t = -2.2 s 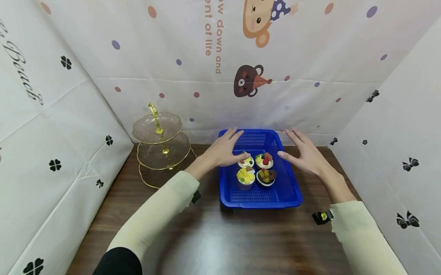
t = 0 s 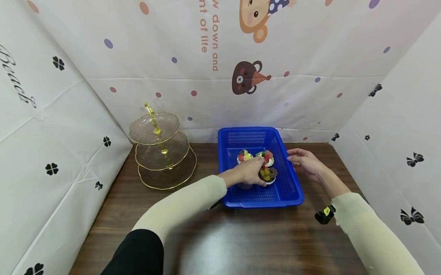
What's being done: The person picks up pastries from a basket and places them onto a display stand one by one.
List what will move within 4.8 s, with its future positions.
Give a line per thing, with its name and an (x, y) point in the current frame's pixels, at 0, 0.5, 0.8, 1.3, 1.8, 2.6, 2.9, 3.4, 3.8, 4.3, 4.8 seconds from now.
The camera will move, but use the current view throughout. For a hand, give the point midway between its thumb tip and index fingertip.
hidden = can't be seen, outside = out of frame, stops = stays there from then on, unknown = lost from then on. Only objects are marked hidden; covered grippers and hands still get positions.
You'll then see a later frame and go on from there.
chocolate cupcake with yellow fruit slices: (268, 175) (268, 175) (269, 176) (269, 177) (269, 176) (263, 167) (262, 164) (257, 160) (250, 157) (238, 151) (228, 144)
left hand: (270, 175) (270, 176) (271, 178) (271, 178) (272, 177) (267, 168) (266, 165) (260, 161) (254, 158) (242, 152) (232, 145)

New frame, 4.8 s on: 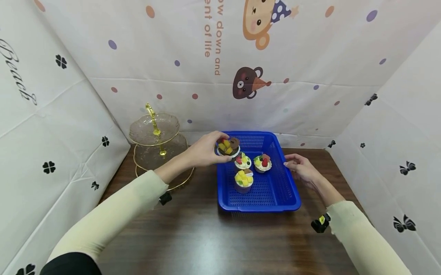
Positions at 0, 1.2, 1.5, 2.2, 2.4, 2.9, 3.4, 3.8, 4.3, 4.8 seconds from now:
chocolate cupcake with yellow fruit slices: (228, 147) (180, 124) (167, 124) (149, 127) (145, 126) (142, 127) (141, 127) (141, 126) (140, 128) (142, 130)
left hand: (232, 148) (181, 124) (167, 123) (148, 124) (144, 125) (141, 125) (140, 125) (139, 125) (137, 125) (132, 123)

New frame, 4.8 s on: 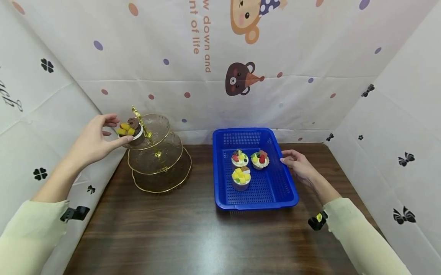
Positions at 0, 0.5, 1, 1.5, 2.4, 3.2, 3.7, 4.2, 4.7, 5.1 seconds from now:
left hand: (123, 125) (123, 126) (157, 132) (211, 135) (252, 142) (259, 151) (260, 154) (263, 157) stops

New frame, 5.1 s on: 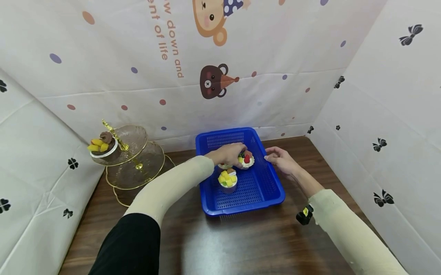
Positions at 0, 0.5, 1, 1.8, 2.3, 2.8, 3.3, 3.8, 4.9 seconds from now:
cream tart with strawberry: (246, 160) (246, 161) (247, 157) (243, 149) (237, 148) (226, 148) (211, 148) (189, 142) (147, 133)
left hand: (248, 159) (248, 160) (249, 157) (244, 147) (237, 147) (226, 146) (211, 146) (189, 141) (142, 133)

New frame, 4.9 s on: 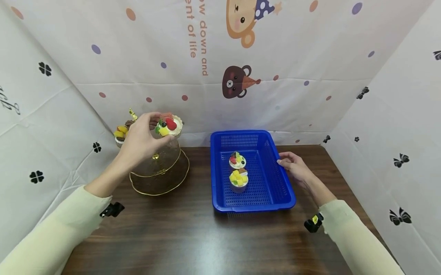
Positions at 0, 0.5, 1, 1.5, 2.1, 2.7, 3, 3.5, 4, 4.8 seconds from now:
cream tart with strawberry: (170, 126) (158, 126) (154, 129) (151, 129) (149, 129) (152, 132) stops
left hand: (166, 126) (154, 125) (150, 128) (146, 128) (145, 128) (147, 131) (148, 133) (146, 133) (147, 135) (150, 131)

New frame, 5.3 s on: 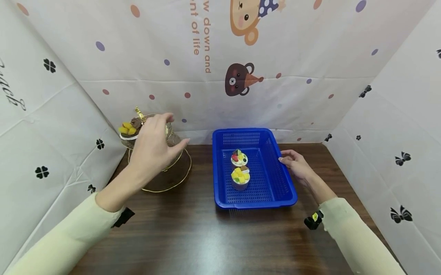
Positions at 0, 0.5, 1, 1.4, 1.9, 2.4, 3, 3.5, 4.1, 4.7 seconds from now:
left hand: (181, 129) (210, 144) (228, 161) (238, 171) (242, 172) (242, 175) stops

